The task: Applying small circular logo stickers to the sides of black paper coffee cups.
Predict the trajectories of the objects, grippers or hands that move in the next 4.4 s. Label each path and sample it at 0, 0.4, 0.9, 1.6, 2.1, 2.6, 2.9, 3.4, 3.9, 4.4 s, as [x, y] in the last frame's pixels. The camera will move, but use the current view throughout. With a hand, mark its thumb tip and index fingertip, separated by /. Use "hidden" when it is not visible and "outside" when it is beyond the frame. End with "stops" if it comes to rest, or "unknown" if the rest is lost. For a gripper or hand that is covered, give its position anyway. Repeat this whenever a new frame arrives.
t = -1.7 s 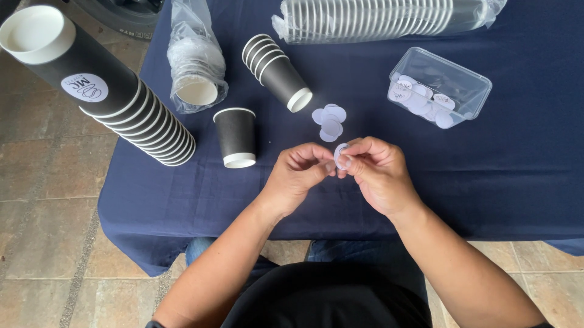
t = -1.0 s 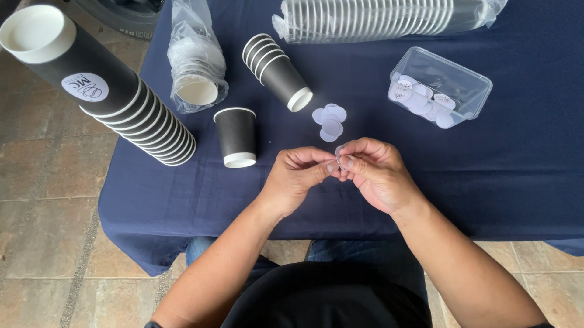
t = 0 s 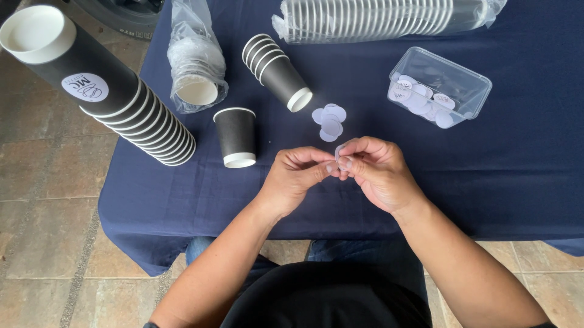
round white logo sticker: [339, 155] [340, 152] [340, 152] [339, 154] [340, 153] [338, 158] [335, 159] [348, 151] [364, 139] [341, 143]
round white sticker backing paper: hidden hidden hidden hidden hidden hidden hidden [337, 152] [334, 140] [331, 127]
left hand: [344, 165]/[346, 160] [341, 167]/[344, 160] [342, 165]/[345, 158] [341, 168]/[344, 161] [338, 166]/[340, 159] [339, 170]/[341, 164] [339, 168]/[343, 164] [328, 161]/[329, 159] [342, 144]/[342, 140] [328, 151]/[336, 146]
right hand: [343, 163]/[342, 156] [340, 162]/[343, 154] [341, 161]/[343, 153] [341, 163]/[341, 155] [338, 162]/[341, 155] [339, 165]/[339, 157] [339, 162]/[337, 157] [356, 149]/[355, 147] [373, 141]/[374, 139] [362, 146]/[359, 140]

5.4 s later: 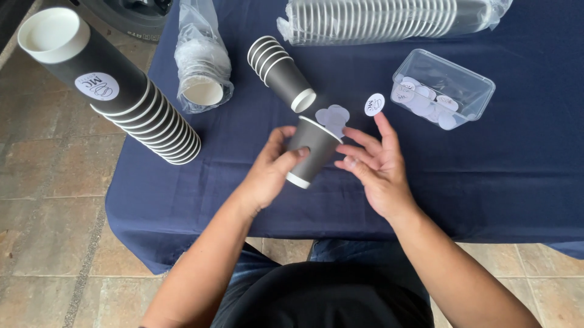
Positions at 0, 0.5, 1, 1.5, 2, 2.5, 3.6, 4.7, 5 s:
round white logo sticker: [374, 105] [399, 98] [369, 114] [354, 144] [328, 159] [322, 158] [320, 157] [318, 157] [304, 146]
black paper cup: [310, 151] [338, 150] [313, 148] [310, 148] [317, 150] [318, 151] [315, 152] [314, 155] [294, 137]
left hand: [303, 150]/[298, 132] [343, 167]/[323, 143] [296, 143]/[313, 130] [312, 142]/[317, 144] [300, 137]/[314, 148] [305, 135]/[315, 141] [321, 146]/[314, 149] [313, 145]/[306, 139] [306, 155]/[269, 123]
right hand: [348, 161]/[377, 114] [335, 156]/[399, 112] [347, 164]/[376, 122] [373, 151]/[366, 145] [340, 155]/[337, 155] [332, 154]/[332, 152] [322, 154]/[346, 135] [318, 171]/[324, 134] [323, 177]/[326, 142]

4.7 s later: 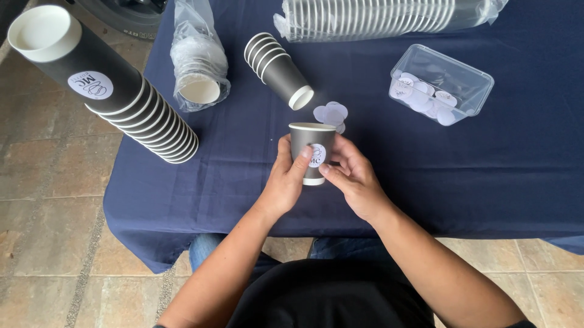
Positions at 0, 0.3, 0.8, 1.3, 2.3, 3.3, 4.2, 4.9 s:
round white logo sticker: [316, 156] [302, 145] hidden hidden hidden [233, 112] stops
black paper cup: [312, 153] [291, 136] [235, 119] [229, 116] [216, 109] stops
black paper cup: [288, 82] [288, 82] [288, 82] [288, 82] [290, 86] [309, 133] [277, 122] [278, 125]
short stack of black paper cups: [270, 59] [270, 59] [270, 59] [270, 59] [269, 60] [257, 74] stops
round white logo sticker: hidden hidden hidden hidden hidden hidden [417, 73] [335, 157]
left hand: [310, 144]/[304, 137] [304, 154]/[266, 121] [242, 135]/[216, 97] [254, 116]/[236, 81] [271, 88]/[282, 64] [321, 126]/[283, 104] [287, 118]/[265, 95] [323, 163]/[328, 161]
right hand: [316, 169]/[322, 132] [321, 176]/[324, 140] [348, 157]/[345, 136] [443, 80]/[436, 72] [284, 107]/[307, 75] [383, 94]/[384, 85] [419, 70]/[421, 69] [335, 158]/[338, 144]

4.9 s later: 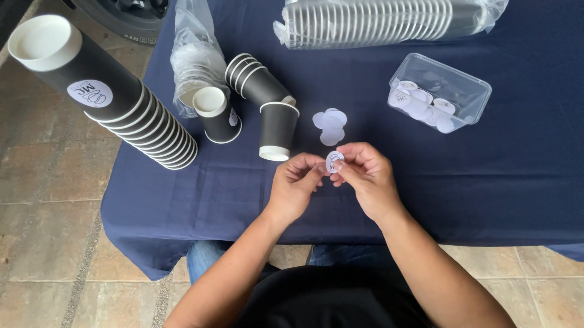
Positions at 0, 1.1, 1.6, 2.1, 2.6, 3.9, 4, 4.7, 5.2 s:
left hand: [323, 168]/[328, 166] [334, 173]/[333, 168] stops
right hand: [335, 164]/[338, 149] [332, 170]/[332, 165] [333, 171]/[333, 166] [333, 170]/[333, 168] stops

